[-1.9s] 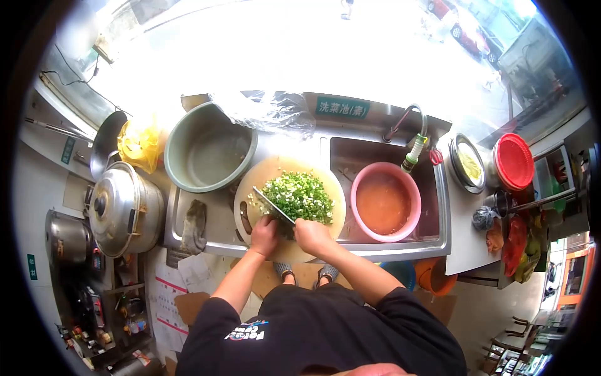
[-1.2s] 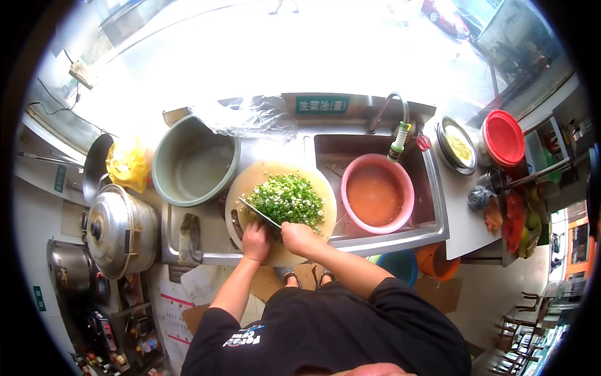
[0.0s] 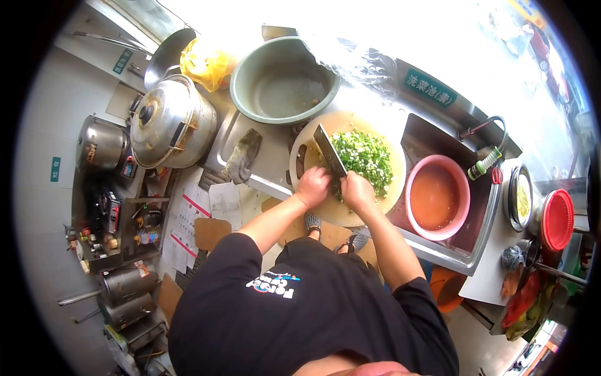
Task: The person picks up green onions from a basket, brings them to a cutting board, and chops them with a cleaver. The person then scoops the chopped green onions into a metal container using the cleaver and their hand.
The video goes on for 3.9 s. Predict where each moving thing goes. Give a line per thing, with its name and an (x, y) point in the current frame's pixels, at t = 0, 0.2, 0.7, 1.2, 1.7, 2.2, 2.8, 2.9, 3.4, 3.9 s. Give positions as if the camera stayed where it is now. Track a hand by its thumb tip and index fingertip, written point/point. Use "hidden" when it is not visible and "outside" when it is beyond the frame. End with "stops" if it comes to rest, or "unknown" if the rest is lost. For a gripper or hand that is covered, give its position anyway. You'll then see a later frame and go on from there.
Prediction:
left hand: (327, 182)/(330, 178) (328, 180)/(331, 176) (327, 179)/(331, 175) (324, 179)/(328, 176) (323, 176)/(327, 173) (322, 178)/(327, 175) (316, 176)/(320, 174) (313, 175)/(316, 172) (317, 179)/(319, 177) (312, 168)/(311, 164)
right hand: (344, 180)/(349, 183) (348, 184)/(353, 187) (347, 183)/(352, 186) (346, 183)/(350, 186) (345, 183)/(350, 185) (345, 181)/(350, 184) (346, 186)/(351, 188) (346, 186)/(351, 188) (346, 185)/(351, 187) (349, 191)/(353, 192)

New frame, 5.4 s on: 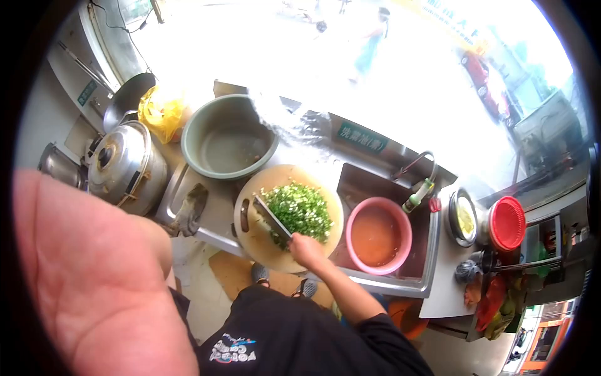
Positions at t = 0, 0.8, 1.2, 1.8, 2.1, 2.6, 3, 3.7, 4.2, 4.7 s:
steel cleaver with dark red handle: (272, 218) (281, 208) (275, 239) (299, 225) (285, 210) (265, 219) (295, 225) (319, 205) (319, 214) (324, 236)
chopped green onions: (299, 211) (299, 211) (299, 211) (299, 211) (300, 215) (296, 205) (296, 204) (289, 205) (288, 204) (304, 210)
left hand: outside (181, 222)/(163, 199) (235, 235)/(234, 228) (265, 209)/(268, 196) (252, 217)/(255, 200) (294, 246)/(315, 225) (293, 235)/(304, 210) (305, 247)/(305, 209) (286, 232)/(302, 210) (289, 219)/(287, 206)
right hand: (292, 241)/(296, 242) (296, 234)/(302, 237) (295, 256)/(302, 257) (303, 252)/(306, 256) (311, 253)/(310, 244) (306, 249)/(306, 246) (314, 251)/(315, 250) (314, 235)/(317, 231) (325, 244)/(326, 242) (328, 265)/(333, 258)

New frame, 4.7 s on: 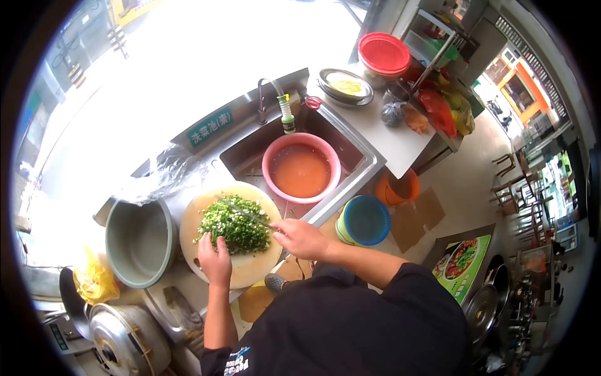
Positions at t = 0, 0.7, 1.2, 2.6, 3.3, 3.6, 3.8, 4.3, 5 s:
steel cleaver with dark red handle: (249, 222) (228, 239) (248, 235) (221, 239) (242, 218) (265, 193) (274, 189) (280, 208) (278, 199)
left hand: (222, 239)/(212, 234) (229, 240)/(229, 231) (250, 230)/(248, 226) (223, 236)/(221, 229) (244, 213)/(239, 208) (267, 188)/(259, 188) (277, 183)/(268, 185) (280, 203)/(273, 202) (279, 192)/(270, 194)
right hand: (275, 236)/(274, 227) (455, 131)/(450, 143) (502, 107)/(500, 124) (546, 158)/(538, 182) (507, 96)/(506, 115) (470, 71)/(469, 81) (420, 88)/(418, 92) (402, 103)/(402, 105) (417, 99)/(418, 100)

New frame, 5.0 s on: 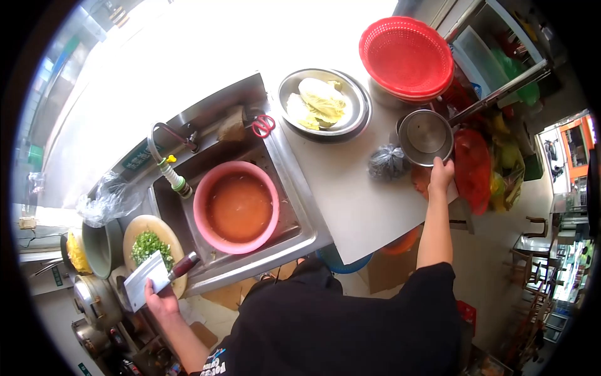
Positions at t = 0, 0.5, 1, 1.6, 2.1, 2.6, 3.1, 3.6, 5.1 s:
steel cleaver with dark red handle: (148, 280) (144, 287) (132, 315) (146, 360) (142, 347) (151, 254) (185, 254) (177, 276) (172, 253)
round steel container: (425, 137) (293, 179) (192, 227) (128, 295) (128, 286) stops
chopped green onions: (151, 249) (151, 249) (151, 249) (151, 249) (151, 249) (151, 249) (151, 249) (147, 255) (138, 260)
left hand: (147, 278)/(149, 270) (143, 287)/(143, 279) (133, 315)/(132, 308) (146, 361)/(145, 356) (143, 347)/(140, 342) (139, 295)/(143, 289) (177, 284)/(153, 275) (168, 272)/(151, 261) (141, 258)/(133, 252)
right hand: (437, 156)/(437, 158) (321, 183)/(325, 170) (219, 227)/(220, 210) (133, 293)/(139, 296) (142, 318)/(132, 309) (171, 275)/(174, 276) (198, 269)/(203, 273) (186, 287)/(191, 291) (185, 267)/(189, 270)

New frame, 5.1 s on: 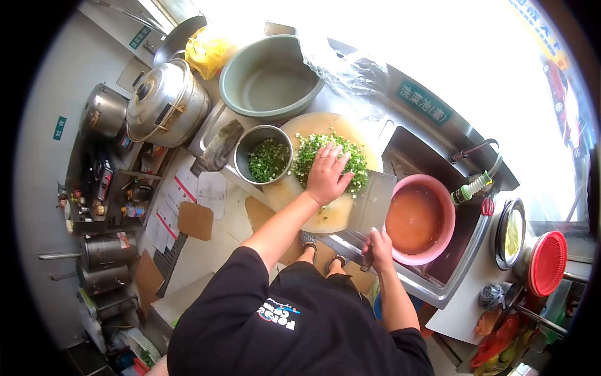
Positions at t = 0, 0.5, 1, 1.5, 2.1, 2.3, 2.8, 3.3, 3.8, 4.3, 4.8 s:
steel cleaver with dark red handle: (372, 203) (354, 195) (276, 167) (386, 191) (365, 186) (374, 188) (341, 207) (333, 199) (342, 169) (345, 193) (316, 184)
chopped green onions: (329, 162) (320, 160) (309, 159) (328, 158) (328, 161) (328, 161) (325, 159) (317, 156) (309, 166) (327, 157) (314, 151)
left hand: (352, 174)/(348, 156) (360, 170)/(356, 163) (272, 138)/(268, 137) (326, 164)/(325, 160) (319, 183)/(307, 166) (317, 187)/(302, 171) (341, 190)/(322, 170) (325, 170)/(319, 163) (277, 143)/(268, 136) (344, 166)/(335, 149) (307, 149)/(302, 144)
right hand: (372, 228)/(371, 234) (357, 222)/(358, 229) (288, 184)/(297, 198) (390, 215)/(387, 225) (378, 209)/(379, 217) (385, 212)/(384, 219) (351, 226)/(353, 236) (345, 225)/(349, 234) (359, 203)/(361, 213) (352, 216)/(351, 222) (330, 216)/(333, 224)

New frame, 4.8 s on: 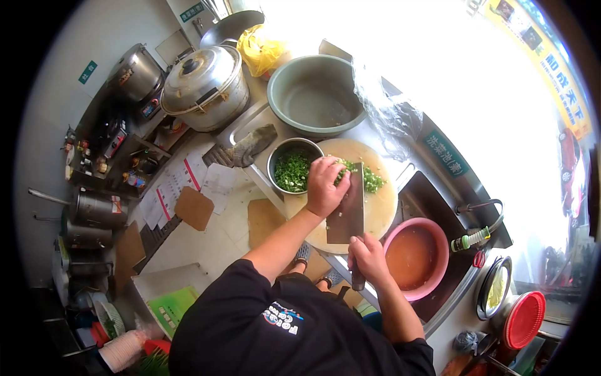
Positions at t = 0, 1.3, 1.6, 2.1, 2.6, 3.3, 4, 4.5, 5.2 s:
steel cleaver with dark red handle: (347, 206) (371, 196) (359, 189) (370, 188) (396, 220) (390, 215) (390, 208) (378, 164) (347, 158)
round steel container: (294, 166) (294, 166) (294, 166) (294, 166) (294, 166) (294, 166) (294, 166) (296, 166) (283, 174)
left hand: (345, 173)/(342, 167) (374, 177)/(370, 167) (357, 163)/(354, 156) (321, 159)/(315, 150) (368, 199)/(369, 194) (369, 203)/(370, 197) (367, 205)/(369, 198) (275, 188)/(278, 195) (264, 187)/(268, 189)
right hand: (352, 237)/(352, 245) (374, 218)/(372, 225) (363, 218)/(363, 227) (375, 220)/(373, 231) (394, 245)/(391, 253) (391, 241)/(389, 251) (390, 234)/(389, 244) (387, 193)/(389, 192) (375, 175)/(375, 175)

